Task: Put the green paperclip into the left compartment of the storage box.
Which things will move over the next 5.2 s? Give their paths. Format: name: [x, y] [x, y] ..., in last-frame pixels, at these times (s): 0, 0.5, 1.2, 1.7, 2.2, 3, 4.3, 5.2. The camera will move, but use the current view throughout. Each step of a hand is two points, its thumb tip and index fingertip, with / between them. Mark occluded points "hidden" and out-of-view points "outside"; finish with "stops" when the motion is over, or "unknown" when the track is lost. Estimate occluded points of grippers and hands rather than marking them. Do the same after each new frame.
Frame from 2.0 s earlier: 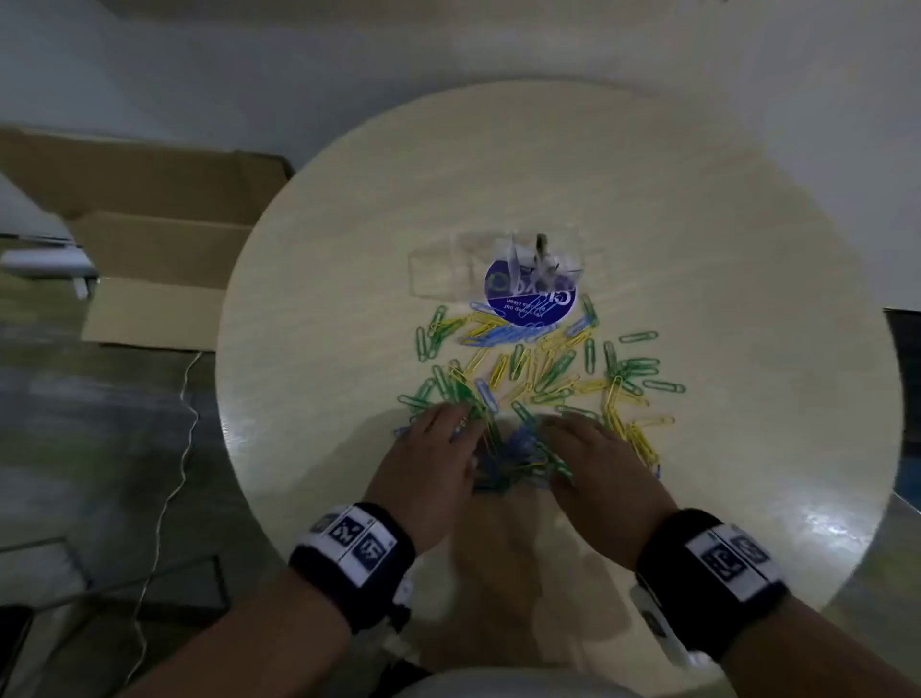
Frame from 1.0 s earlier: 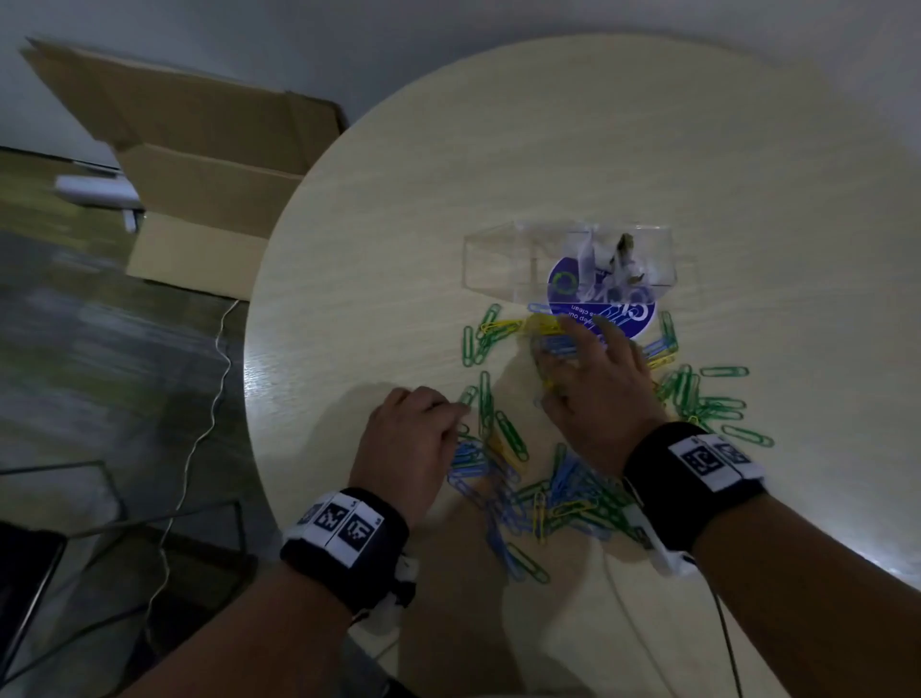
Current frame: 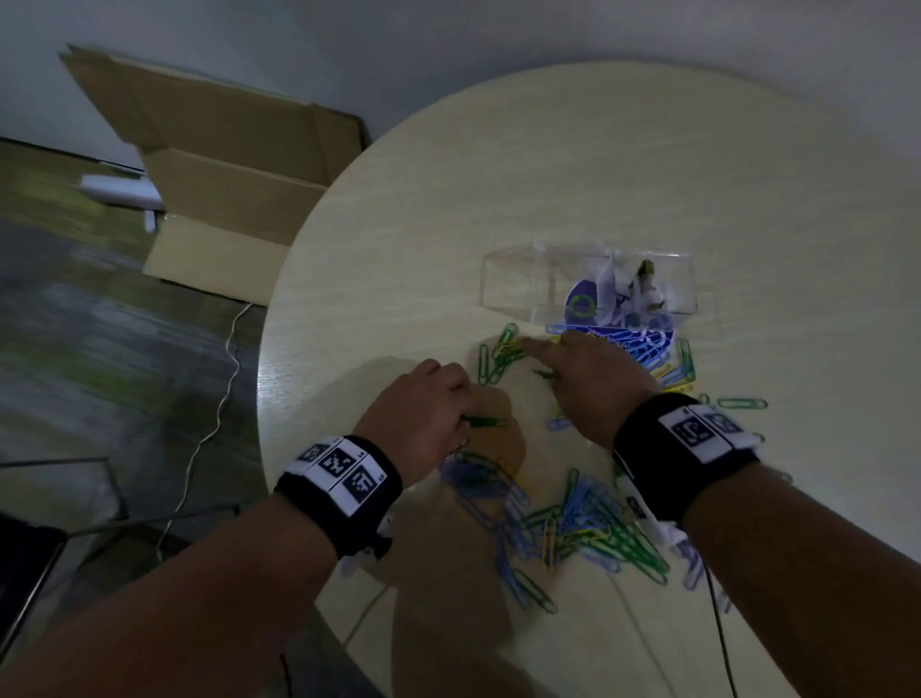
bunch of green paperclips: [484, 422] [473, 401] [465, 375] [539, 254] [569, 295] stops
green paperclip: [544, 374] [533, 382] [517, 394] [623, 289] hidden hidden hidden hidden
bunch of green paperclips: hidden hidden hidden hidden hidden hidden [502, 379] [549, 380]
left hand: [462, 427]/[464, 419] [456, 416]/[456, 406] [441, 391]/[440, 387] [548, 269]/[539, 273] [496, 293]/[505, 287] [535, 415]/[579, 399] [492, 396]/[487, 388] [540, 391]/[543, 384]
right hand: [559, 379]/[524, 336] [604, 414]/[590, 355] [538, 392]/[535, 378] [627, 304]/[623, 296] [632, 344]/[624, 333] [659, 464]/[649, 423] [661, 448]/[656, 443] [703, 402]/[700, 385]

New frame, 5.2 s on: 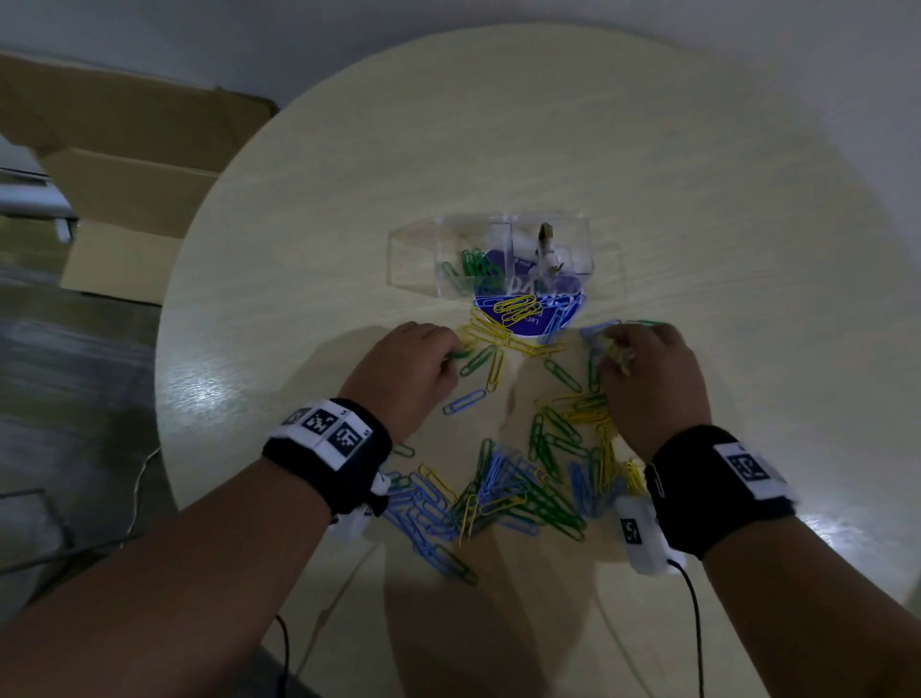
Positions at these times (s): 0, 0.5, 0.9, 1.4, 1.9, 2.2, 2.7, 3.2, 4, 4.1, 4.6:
bunch of green paperclips: [458, 354] [482, 355] [461, 360] [487, 389] [515, 418] [510, 421] [474, 334] [466, 265] hidden hidden hidden
green paperclip: [563, 376] [556, 378] [552, 397] [601, 402] [569, 445] [560, 450] [564, 351] hidden hidden hidden hidden
bunch of green paperclips: hidden hidden hidden hidden hidden hidden hidden hidden [350, 472] [350, 472] [351, 437]
left hand: [448, 366]/[451, 358] [477, 368]/[463, 362] [449, 379]/[439, 368] [525, 468]/[523, 463] [499, 422]/[506, 416] [469, 435]/[481, 426] [482, 341]/[481, 333] [447, 244]/[443, 229] [399, 479]/[415, 471] [348, 433]/[362, 428] [348, 420]/[348, 418]
right hand: [607, 359]/[604, 343] [568, 392]/[565, 380] [573, 410]/[571, 407] [612, 422]/[605, 406] [567, 457]/[572, 448] [570, 459]/[573, 448] [573, 371]/[570, 363] [527, 268]/[524, 258] [509, 472]/[503, 454] [546, 436]/[540, 425] [591, 409]/[590, 402]

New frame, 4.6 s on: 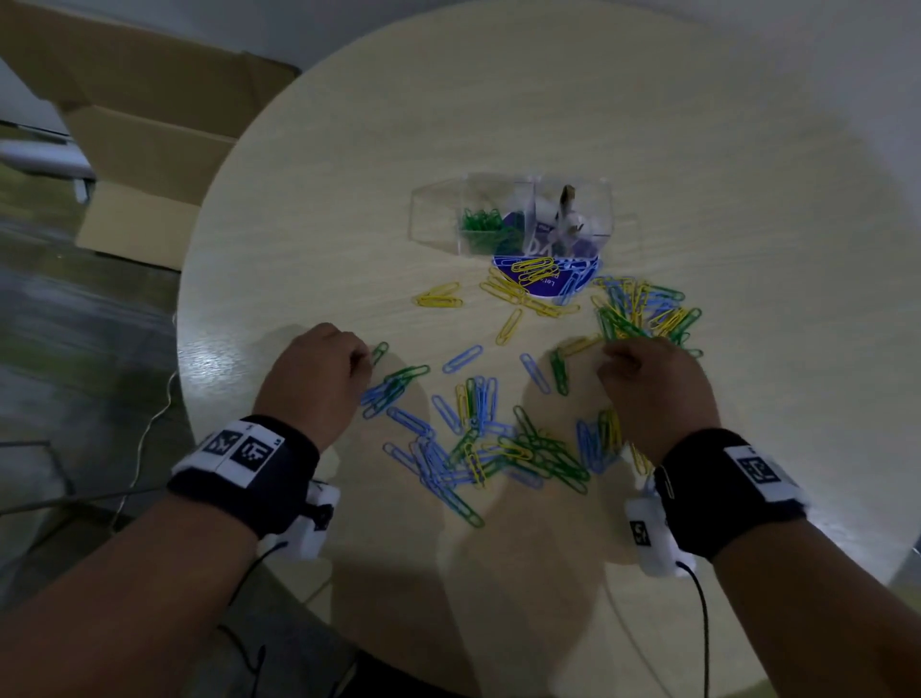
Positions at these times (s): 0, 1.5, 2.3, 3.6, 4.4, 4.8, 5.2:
bunch of green paperclips: [377, 354] [362, 340] [342, 339] [471, 142] hidden hidden hidden
bunch of green paperclips: hidden [562, 355] [488, 387] [526, 189] hidden hidden hidden
green paperclip: hidden hidden hidden hidden [438, 393] [427, 354] [427, 354]
left hand: [364, 363]/[364, 363] [385, 340]/[383, 344] [362, 337]/[361, 337] [474, 194]/[466, 185] [439, 466]/[453, 424] [443, 452]/[464, 429] [410, 402]/[437, 390]
right hand: [603, 366]/[601, 361] [567, 371]/[560, 347] [492, 396]/[496, 386] [526, 201]/[529, 193] [503, 518]/[511, 425] [562, 480]/[570, 408] [595, 454]/[584, 430]

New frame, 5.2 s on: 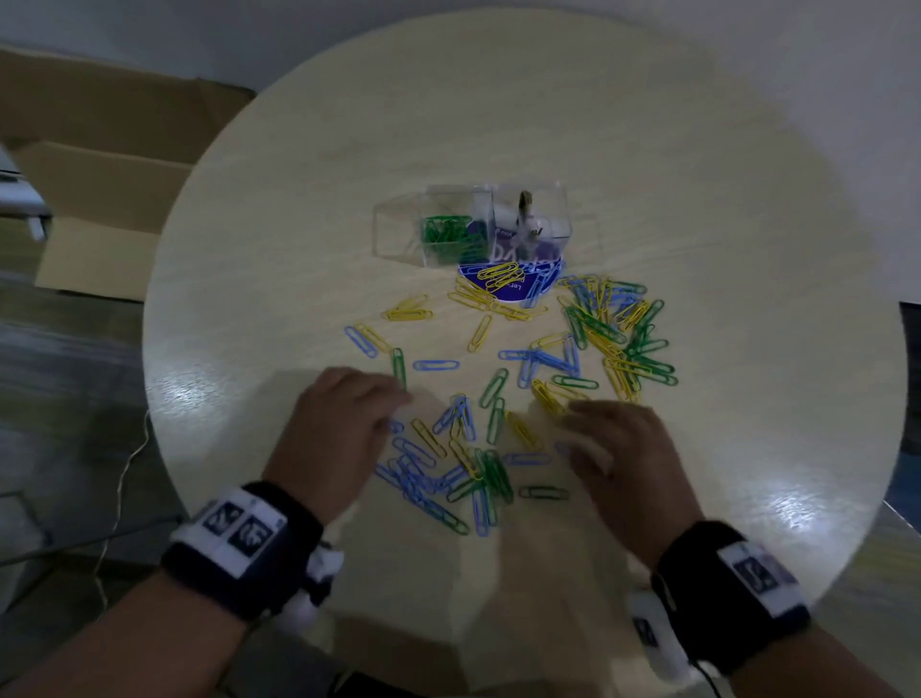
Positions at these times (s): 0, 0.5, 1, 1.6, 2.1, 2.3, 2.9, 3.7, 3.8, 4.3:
green paperclip: [399, 367] [400, 374] [403, 376] [457, 374] [455, 374] [445, 370] [415, 226] hidden hidden hidden
green paperclip: [576, 383] [579, 388] [566, 407] [568, 413] [521, 405] [501, 409] [518, 314] hidden hidden hidden
left hand: [385, 418]/[412, 403] [378, 381]/[376, 378] [391, 390]/[391, 383] [447, 381]/[461, 368] [445, 381]/[437, 375] [431, 377]/[425, 373] [422, 230]/[418, 232] [449, 513]/[476, 489] [435, 536]/[470, 496] [435, 523]/[451, 489]
right hand: [571, 451]/[559, 429] [595, 390]/[588, 383] [579, 421]/[578, 415] [581, 426]/[580, 418] [523, 413]/[524, 409] [493, 416]/[503, 406] [529, 333]/[514, 323] [525, 540]/[518, 496] [514, 579]/[515, 505] [523, 518]/[521, 465]

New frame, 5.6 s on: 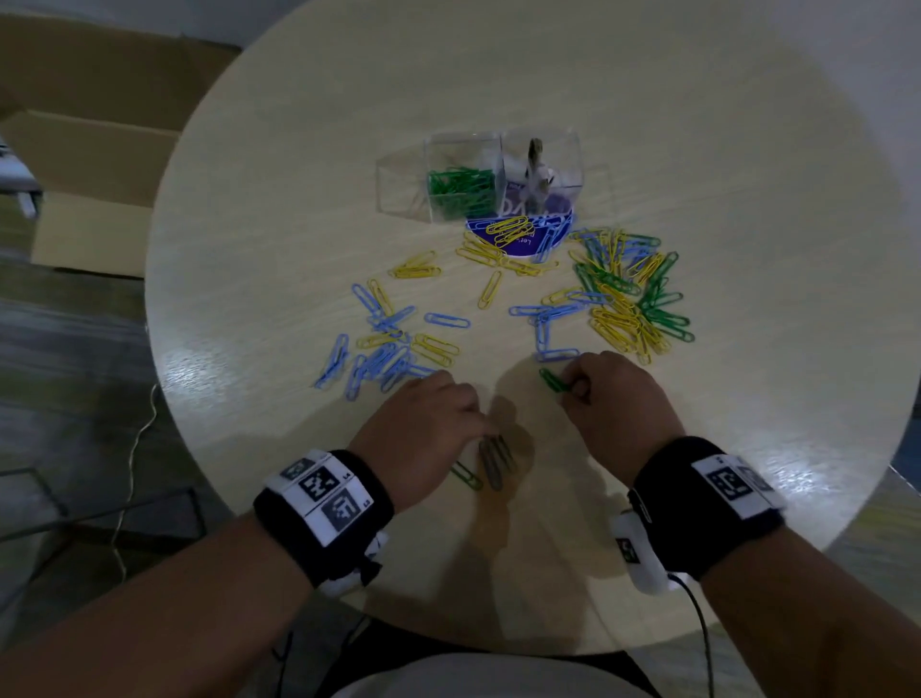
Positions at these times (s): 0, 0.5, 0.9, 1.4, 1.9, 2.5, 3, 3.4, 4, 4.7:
bunch of green paperclips: [554, 381] [531, 397] [499, 411] [544, 263] hidden hidden hidden hidden hidden hidden
green paperclip: [466, 475] [468, 483] [462, 487] [429, 256] hidden hidden hidden hidden hidden hidden
bunch of green paperclips: hidden hidden hidden hidden hidden [542, 296] [520, 308] [519, 315] [558, 281] [532, 295]
bunch of green paperclips: hidden hidden hidden hidden hidden [682, 312] [649, 326] [651, 350] [674, 292] [648, 325]
left hand: [469, 435]/[493, 436] [447, 489]/[459, 476] [439, 492]/[444, 480] [426, 280]/[432, 264] [444, 140]/[436, 133] [502, 311]/[512, 309] [485, 321]/[509, 312] [501, 312]/[507, 306] [547, 294]/[545, 282] [516, 300]/[523, 292]
right hand: [567, 401]/[565, 388] [537, 416]/[537, 396] [504, 420]/[508, 402] [548, 291]/[543, 264] [483, 135]/[485, 137] [526, 418]/[538, 333] [665, 364]/[651, 329] [651, 371]/[645, 359] [698, 305]/[681, 291] [650, 346]/[652, 330]

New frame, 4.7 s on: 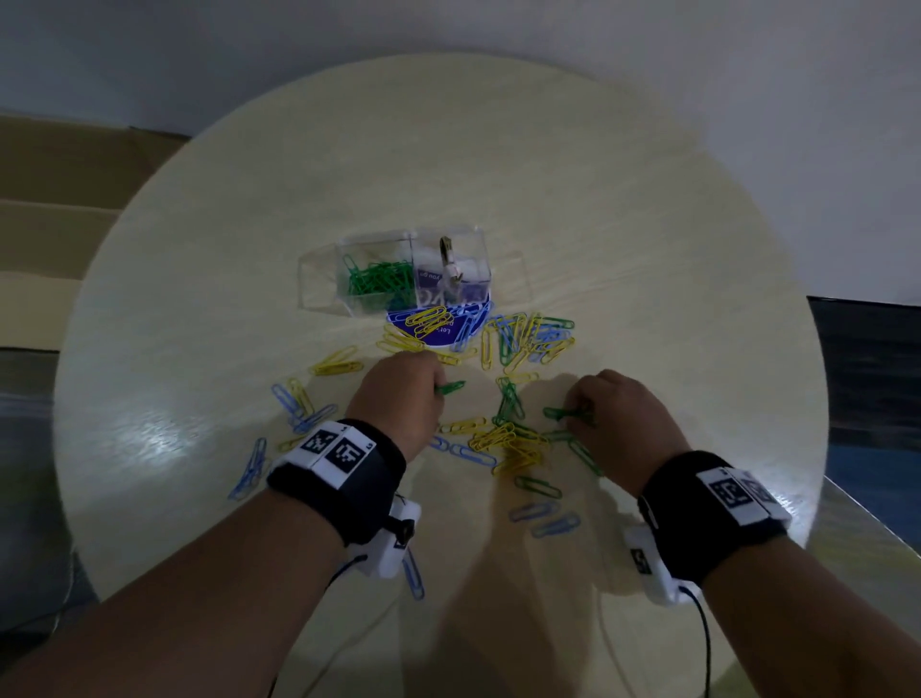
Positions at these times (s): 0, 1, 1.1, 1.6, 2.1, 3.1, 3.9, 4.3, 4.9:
bunch of green paperclips: hidden hidden hidden hidden [472, 384] [469, 376] [486, 424] [463, 431] [367, 313]
green paperclip: hidden hidden hidden [558, 322] [557, 348] [566, 339] [599, 425] [572, 458] [514, 348]
left hand: [435, 393]/[443, 384] [345, 265]/[351, 258] [389, 341]/[398, 331] [450, 397]/[470, 375] [443, 406]/[472, 399] [460, 383]/[463, 386] [480, 429]/[486, 416] [448, 445]/[446, 433] [365, 319]/[366, 321]
right hand: [570, 431]/[571, 415] [461, 280]/[460, 272] [532, 363]/[521, 348] [546, 444]/[530, 403] [519, 456]/[511, 396] [582, 346]/[578, 340] [610, 442]/[604, 429] [580, 472]/[580, 464] [523, 365]/[522, 355]

